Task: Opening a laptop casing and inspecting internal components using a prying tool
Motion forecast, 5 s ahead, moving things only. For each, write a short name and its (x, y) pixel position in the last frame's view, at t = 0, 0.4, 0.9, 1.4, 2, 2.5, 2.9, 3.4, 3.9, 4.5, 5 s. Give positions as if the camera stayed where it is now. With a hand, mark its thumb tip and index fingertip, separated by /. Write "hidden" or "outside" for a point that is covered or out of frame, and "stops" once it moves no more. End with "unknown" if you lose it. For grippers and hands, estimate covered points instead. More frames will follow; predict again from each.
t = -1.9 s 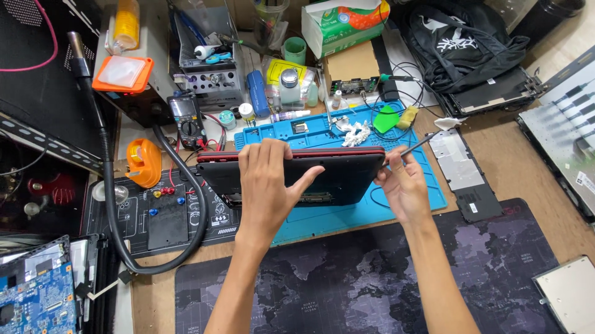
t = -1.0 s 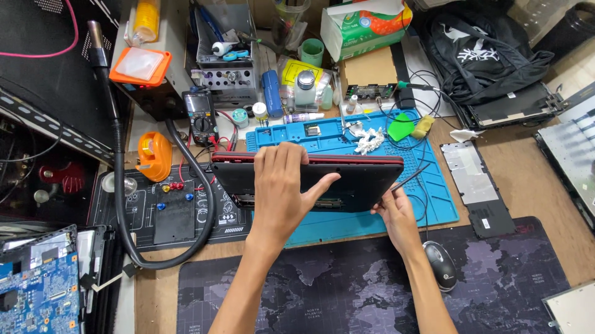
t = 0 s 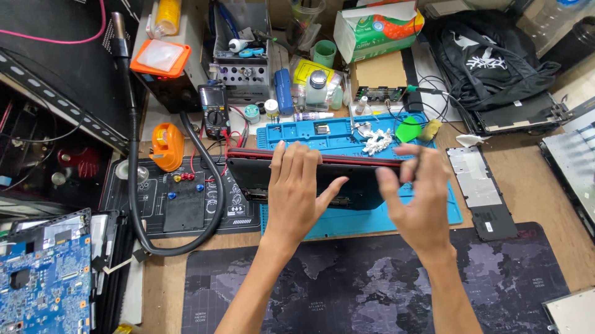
red and black laptop: (318, 173) (303, 170) (303, 171) (303, 173) (303, 175) (337, 149) (328, 181) (314, 217) stops
black laptop bottom casing: (318, 186) (303, 183) (304, 184) (303, 185) (303, 188) (337, 154) (328, 181) (314, 217) stops
black prying tool: (416, 167) (361, 140) (359, 143) (359, 148) (358, 155) (430, 115) (404, 213) (336, 259) (324, 249) (318, 250) (372, 237)
left hand: (347, 177)/(319, 163) (280, 186)/(248, 159) (252, 190)/(248, 180) (255, 192)/(254, 187) (256, 192)/(254, 182) (268, 158)/(262, 148) (307, 113)/(291, 90) (353, 168)/(348, 148) (356, 171)/(361, 160) (350, 176)/(352, 158) (255, 202)/(256, 191)
right hand: (384, 168)/(396, 158) (348, 178)/(367, 174) (351, 182)/(372, 181) (351, 184)/(370, 184) (352, 189)/(372, 190) (391, 155)/(426, 151) (370, 235)/(384, 244) (309, 287)/(327, 290) (299, 276)/(313, 281) (299, 275)/(312, 280) (349, 240)/(349, 251)

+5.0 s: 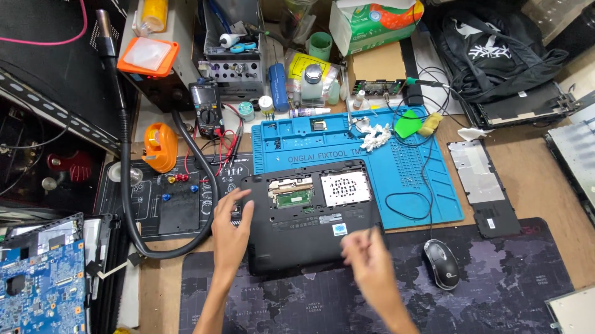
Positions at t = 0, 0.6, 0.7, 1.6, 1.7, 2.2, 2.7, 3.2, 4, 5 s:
black prying tool: (371, 237) (396, 204) (390, 206) (383, 196) (364, 202) (319, 226) (336, 220) (331, 219) (238, 119) (221, 74)
left hand: (251, 204)/(251, 192) (244, 212)/(242, 198) (243, 208)/(243, 195) (251, 197)/(251, 182) (274, 199)/(279, 186) (291, 217)/(290, 223) (282, 217)/(288, 227) (239, 159)/(245, 162) (234, 163)/(244, 167) (236, 164)/(244, 167)
right hand: (348, 240)/(348, 251) (373, 222)/(387, 233) (368, 225)/(383, 237) (391, 215)/(383, 227) (368, 220)/(359, 226) (333, 238)/(327, 234) (362, 213)/(353, 208) (352, 200)/(361, 192) (228, 122)/(228, 117) (217, 76)/(212, 73)

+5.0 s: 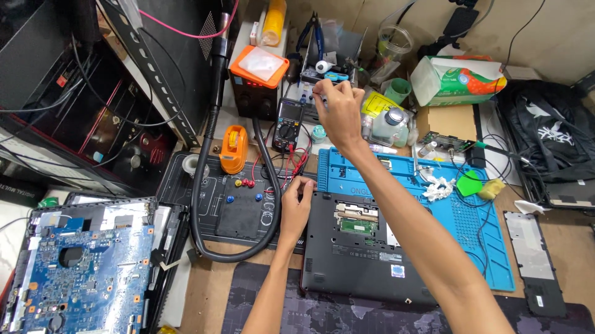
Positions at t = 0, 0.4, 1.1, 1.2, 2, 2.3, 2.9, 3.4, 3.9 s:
black laptop bottom casing: (366, 249) (366, 249) (366, 249) (366, 249) (367, 247) (373, 245) (383, 244) stops
left hand: (310, 182)/(316, 186) (311, 182)/(317, 186) (319, 187)/(324, 189) (319, 189)/(325, 189) (319, 228)/(322, 207) (317, 228)/(322, 210) (314, 227)/(320, 213) (320, 232)/(320, 208) (362, 227)/(362, 206)
right hand: (316, 95)/(317, 93) (327, 114)/(328, 99) (418, 233)/(434, 217) (425, 240)/(438, 225) (431, 244)/(435, 233) (439, 241)/(443, 230) (460, 249)/(459, 226) (456, 255)/(455, 242) (444, 274)/(458, 254)

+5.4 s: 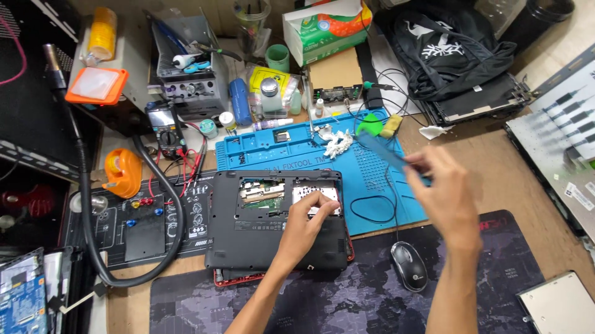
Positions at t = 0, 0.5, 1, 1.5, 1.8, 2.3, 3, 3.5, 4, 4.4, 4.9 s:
black access panel with foil lining: (392, 158) (310, 183) (288, 184) (305, 188) (307, 189) (306, 189) (306, 188) (307, 190) (316, 188) (296, 196) (285, 195)
left hand: (339, 203)/(331, 216) (288, 190)/(294, 199) (262, 195)/(271, 191) (287, 201)/(295, 202) (290, 205)/(298, 203) (289, 205)/(297, 201) (289, 204)/(297, 199) (283, 212)/(291, 210) (281, 245)/(273, 230) (281, 247)/(272, 226) (281, 247)/(270, 221)
right hand: (407, 173)/(405, 165) (306, 208)/(304, 200) (351, 166)/(334, 150) (316, 183)/(312, 161) (316, 185)/(311, 163) (314, 185)/(309, 161) (314, 184)/(310, 161) (313, 184)/(307, 167) (324, 176)/(321, 162) (289, 203)/(298, 176) (278, 207)/(281, 176)

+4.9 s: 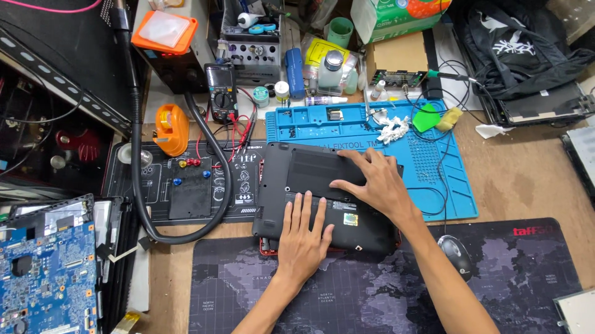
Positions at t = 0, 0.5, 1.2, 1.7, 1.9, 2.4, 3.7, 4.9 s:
black laptop bottom casing: (326, 198) (326, 198) (326, 198) (327, 198) (328, 197) (314, 165) (318, 159) (312, 163)
black access panel with foil lining: (342, 174) (343, 176) (342, 176) (342, 176) (342, 174) (326, 141) (329, 136) (326, 140)
left hand: (331, 225)/(324, 198) (332, 225)/(326, 198) (326, 219)/(318, 198) (279, 180)/(262, 165) (278, 182)/(257, 162) (265, 154)/(260, 148) (278, 146)/(270, 141) (262, 140)/(254, 132)
right hand: (333, 186)/(339, 155) (333, 183)/(345, 157) (365, 192)/(362, 168) (395, 190)/(394, 183) (399, 191)/(396, 181) (387, 144)/(383, 138) (388, 136)/(388, 136) (398, 130)/(395, 129)

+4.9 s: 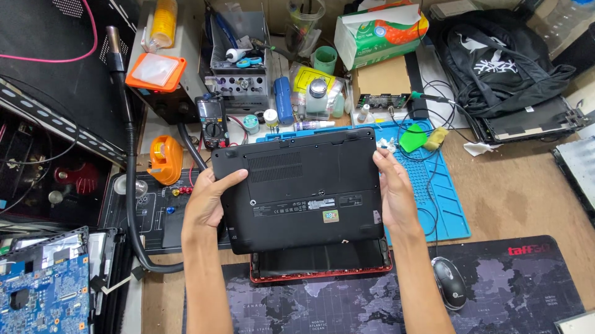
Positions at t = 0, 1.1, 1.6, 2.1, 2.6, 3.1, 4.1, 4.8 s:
black laptop bottom casing: (298, 190) (307, 193) (312, 199) (312, 202) (309, 201) (309, 202) (312, 194) (336, 132)
black access panel with foil lining: (310, 168) (318, 173) (324, 180) (325, 183) (322, 184) (323, 186) (324, 175) (323, 109)
left hand: (248, 170)/(241, 162) (259, 173)/(252, 167) (265, 175)/(257, 170) (265, 177)/(258, 171) (263, 178)/(255, 171) (262, 179)/(255, 171) (266, 168)/(255, 162) (257, 159)/(257, 152)
right hand: (378, 156)/(376, 154) (382, 155)/(383, 160) (387, 152)/(384, 151) (386, 156)/(385, 157) (378, 158)/(375, 152) (379, 163)/(376, 154) (385, 158)/(383, 147) (383, 153)/(399, 139)

